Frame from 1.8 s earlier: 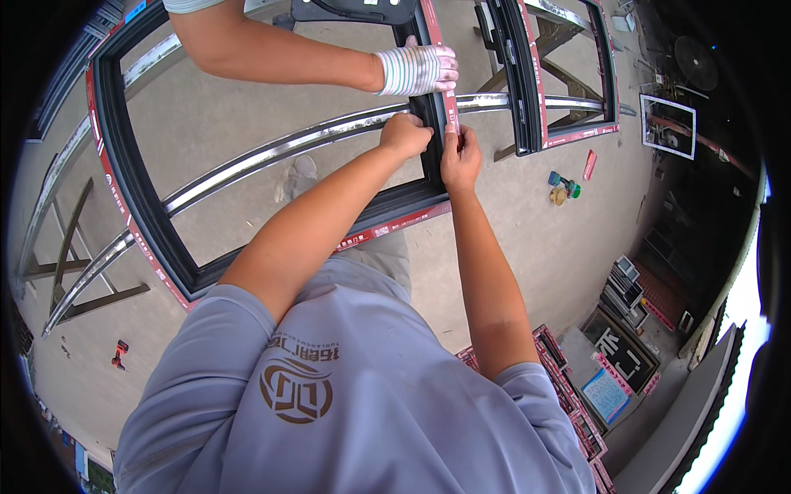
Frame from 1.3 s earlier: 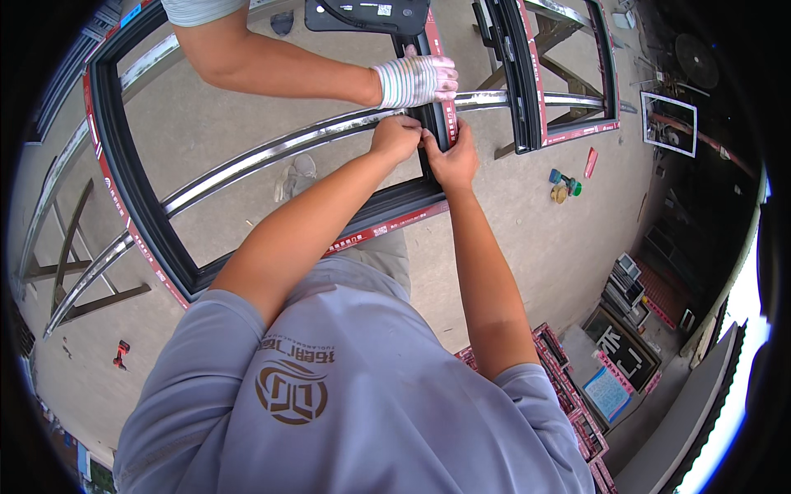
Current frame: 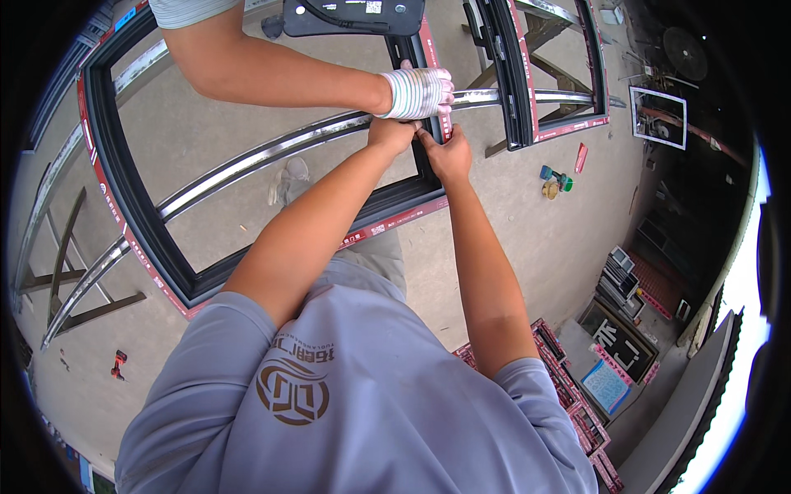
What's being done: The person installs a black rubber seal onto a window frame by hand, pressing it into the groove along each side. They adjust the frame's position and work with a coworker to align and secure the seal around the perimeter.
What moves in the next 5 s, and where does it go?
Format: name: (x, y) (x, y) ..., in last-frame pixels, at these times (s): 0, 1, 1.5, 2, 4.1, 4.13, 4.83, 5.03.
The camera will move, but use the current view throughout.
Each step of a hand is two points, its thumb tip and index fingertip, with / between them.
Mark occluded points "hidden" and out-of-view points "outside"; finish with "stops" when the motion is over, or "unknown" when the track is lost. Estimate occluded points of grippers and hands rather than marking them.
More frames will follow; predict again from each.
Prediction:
left hand: (416, 123)/(414, 117) (416, 134)/(416, 121) (423, 126)/(425, 104) (440, 128)/(422, 127) (421, 113)/(418, 121) (422, 114)/(417, 122) (418, 110)/(416, 110) (418, 110)/(417, 110)
right hand: (419, 133)/(443, 140) (412, 128)/(445, 120) (420, 128)/(444, 120) (429, 144)/(444, 139) stops

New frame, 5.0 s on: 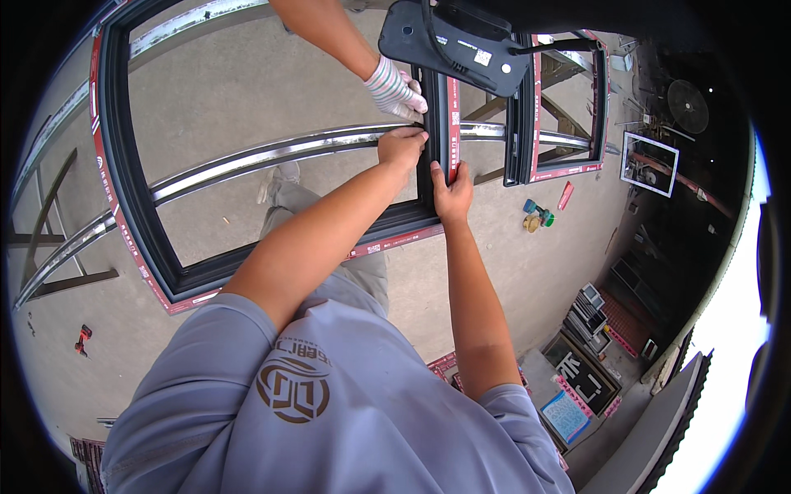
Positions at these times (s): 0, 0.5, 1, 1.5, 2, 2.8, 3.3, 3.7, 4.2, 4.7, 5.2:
large black window frame with red tape: (272, 130) (270, 135) (271, 136) (270, 118) (274, 116) (279, 92) (277, 101) (280, 101) (280, 107) (282, 110) (280, 104)
left hand: (426, 134)/(425, 134) (427, 144)/(424, 142) (400, 183)/(413, 178) (364, 197)/(370, 192) (305, 196)/(308, 190) (232, 125)/(225, 125) (232, 126)/(226, 132) (236, 134)/(228, 129) (235, 132)/(228, 127) stops
right hand: (435, 164)/(448, 171) (466, 162)/(450, 169) (424, 152)/(457, 148) (420, 138)/(453, 143) (422, 127)/(453, 129) (425, 125)/(458, 121) (427, 112)/(471, 88) (429, 111)/(473, 80) (428, 117)/(473, 85) (430, 124)/(472, 95) (439, 169)/(463, 152)

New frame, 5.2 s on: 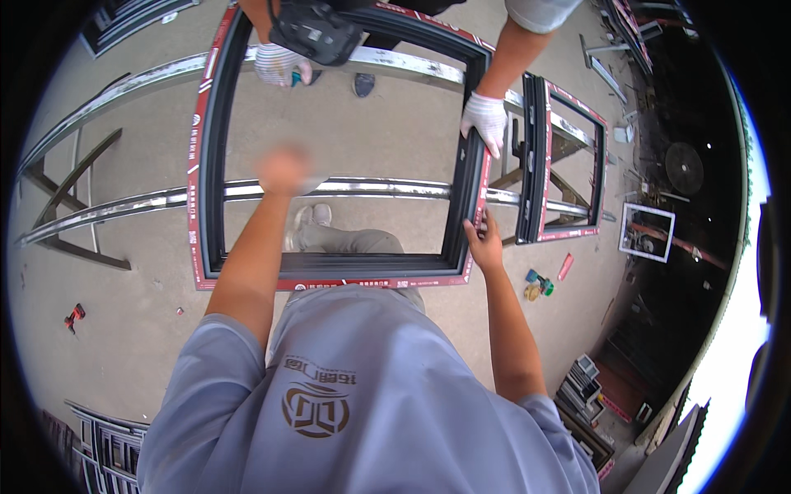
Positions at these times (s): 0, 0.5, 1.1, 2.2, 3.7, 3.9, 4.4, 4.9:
large black window frame with red tape: (342, 148) (335, 144) (374, 163) (387, 135) stops
small black window sash with red tape and handle: (565, 163) (565, 163) (565, 163) (565, 163) (551, 166) stops
left hand: (302, 157)/(294, 153) (296, 192)/(287, 176) (366, 273)/(356, 238) (503, 226)/(496, 227) (514, 234)/(516, 213) (514, 230)/(514, 212) stops
right hand: (467, 224)/(485, 212) (433, 338)/(433, 337) (462, 311)/(462, 307) (572, 249)/(569, 247) (562, 226)/(557, 229) (559, 225)/(555, 227) (560, 225)/(555, 226) (559, 228)/(555, 232)

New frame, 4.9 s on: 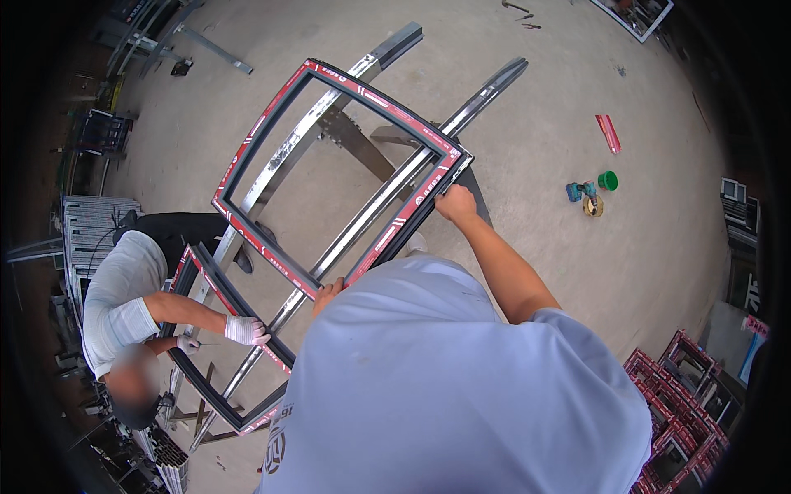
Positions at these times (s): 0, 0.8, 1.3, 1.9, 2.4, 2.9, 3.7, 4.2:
small black window sash with red tape and handle: (339, 175) (340, 177) (338, 176) (338, 176) (338, 175) (337, 176) (333, 189) (332, 196)
left hand: (349, 294)/(341, 278) (351, 311)/(342, 301) (346, 293)/(331, 292) (338, 297)/(330, 293) (341, 297)/(330, 294) (346, 297)/(334, 294) (373, 287)/(354, 287) (373, 284)/(353, 285)
right hand: (440, 196)/(449, 199) (439, 190)/(445, 199) (433, 200)/(440, 211) (466, 157)/(477, 170) (476, 152)/(493, 160) (456, 101)/(466, 108) (304, 70)/(316, 66) (302, 72)/(313, 68)

